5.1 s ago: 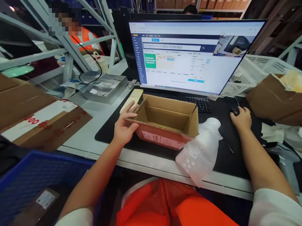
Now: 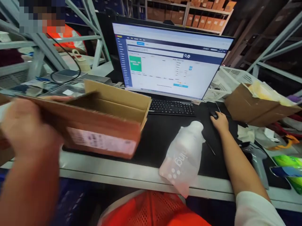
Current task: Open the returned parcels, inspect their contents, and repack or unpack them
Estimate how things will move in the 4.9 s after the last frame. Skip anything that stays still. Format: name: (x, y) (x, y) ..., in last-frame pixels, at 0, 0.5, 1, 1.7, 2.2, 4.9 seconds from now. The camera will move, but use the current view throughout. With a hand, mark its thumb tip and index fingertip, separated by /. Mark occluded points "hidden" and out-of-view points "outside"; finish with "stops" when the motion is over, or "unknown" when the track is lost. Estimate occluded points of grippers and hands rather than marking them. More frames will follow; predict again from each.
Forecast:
white bottle in frosted bag: (184, 157) (178, 153) (178, 147) (184, 154) (181, 159) (178, 158)
right hand: (211, 117)/(215, 112) (195, 124)/(199, 117) (189, 143)/(190, 128) (197, 149)/(197, 135) (197, 135)/(193, 130) unknown

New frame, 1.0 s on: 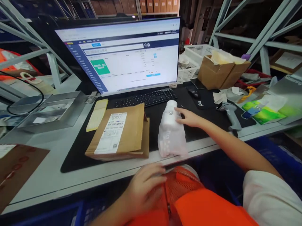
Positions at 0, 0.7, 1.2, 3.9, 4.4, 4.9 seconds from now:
white bottle in frosted bag: (171, 130) (178, 132) (176, 137) (170, 135) stops
black smartphone: (198, 83) (198, 83) (198, 83) (198, 83) (196, 80) (217, 127)
left hand: (156, 190)/(166, 183) (168, 151)/(166, 163) (169, 162)/(168, 151) unknown
right hand: (176, 121)/(173, 108) (184, 123)/(181, 112) (179, 112)/(175, 109) unknown

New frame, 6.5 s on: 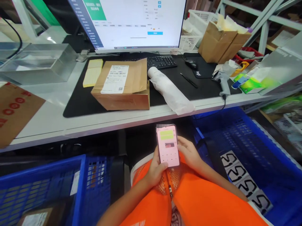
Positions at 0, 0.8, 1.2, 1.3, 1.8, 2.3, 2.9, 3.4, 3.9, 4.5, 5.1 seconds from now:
black smartphone: (168, 146) (173, 146) (173, 145) (172, 146) (174, 147) (175, 152) (161, 157) (154, 147) (154, 134) (159, 139) (159, 140)
left hand: (167, 162)/(161, 142) (170, 154)/(168, 140) (168, 153)/(167, 139) (168, 153)/(167, 139) (172, 167)/(170, 140) (172, 172)/(171, 143) (164, 179)/(157, 151) (155, 169)/(149, 142) (151, 151)/(151, 129) (154, 154)/(157, 132) (153, 156)/(158, 135)
right hand: (175, 145)/(169, 139) (179, 149)/(174, 139) (178, 148)/(173, 138) (178, 148)/(173, 138) (180, 146)/(178, 135) (176, 134)/(176, 131) (161, 143)/(155, 135) (163, 140)/(156, 120) (163, 125)/(160, 104) (168, 130)/(165, 110) (169, 126)/(164, 111)

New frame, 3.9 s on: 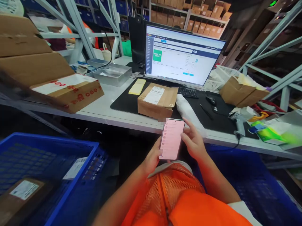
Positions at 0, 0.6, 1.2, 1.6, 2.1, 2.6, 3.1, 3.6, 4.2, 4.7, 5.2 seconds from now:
black smartphone: (171, 139) (174, 145) (174, 145) (173, 145) (173, 144) (173, 145) (173, 145) (172, 145) (175, 148) (176, 148) (165, 141)
left hand: (166, 151)/(170, 136) (167, 155)/(173, 140) (167, 154)/(174, 142) (169, 157)/(172, 140) (167, 150)/(170, 140) (166, 152)/(171, 140) (169, 153)/(170, 140) (167, 153)/(170, 140) (170, 157)/(173, 143) (170, 157)/(173, 143) (160, 148)/(162, 136)
right hand: (181, 134)/(182, 119) (183, 140)/(185, 125) (185, 136)/(183, 125) (181, 143)/(185, 122) (181, 143)/(185, 122) (181, 143)/(185, 122) (181, 142)/(185, 122) (177, 156)/(188, 124) (183, 140)/(186, 127) (186, 137)/(186, 128) (174, 159)/(175, 135)

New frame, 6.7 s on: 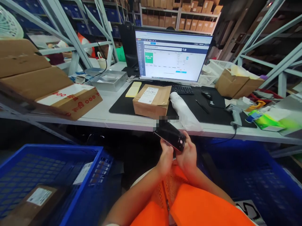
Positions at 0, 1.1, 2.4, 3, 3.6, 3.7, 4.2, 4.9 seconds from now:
black smartphone: (170, 135) hidden (212, 78) (206, 72) (196, 65) (196, 63) (194, 64) (198, 63)
left hand: (171, 144)/(168, 133) (145, 105)/(138, 97) (183, 96)/(182, 21) (180, 90)/(178, 18) (173, 80)/(175, 18) (173, 79)/(175, 18) (172, 78)/(175, 21) (175, 78)/(180, 19)

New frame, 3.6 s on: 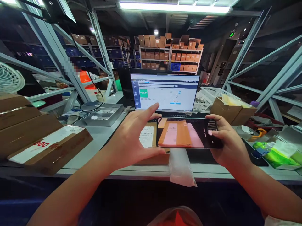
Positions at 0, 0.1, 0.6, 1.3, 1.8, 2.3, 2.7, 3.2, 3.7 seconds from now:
black smartphone: (189, 133) (188, 130) (186, 128) (191, 130) (193, 130) (193, 131) (195, 133) (162, 156) (131, 220)
left hand: (164, 150)/(159, 102) (164, 147)/(160, 100) (163, 144)/(161, 99) (166, 145)/(165, 100) (168, 146)/(167, 100) (168, 147)/(167, 100) (169, 148)/(169, 100) (164, 188)/(157, 151) (124, 211)/(136, 204)
right hand: (209, 133)/(207, 117) (207, 130)/(206, 115) (204, 126)/(203, 115) (210, 128)/(207, 115) (212, 128)/(210, 116) (212, 128)/(210, 116) (215, 133)/(212, 118) (180, 155)/(179, 150) (182, 146)/(183, 141)

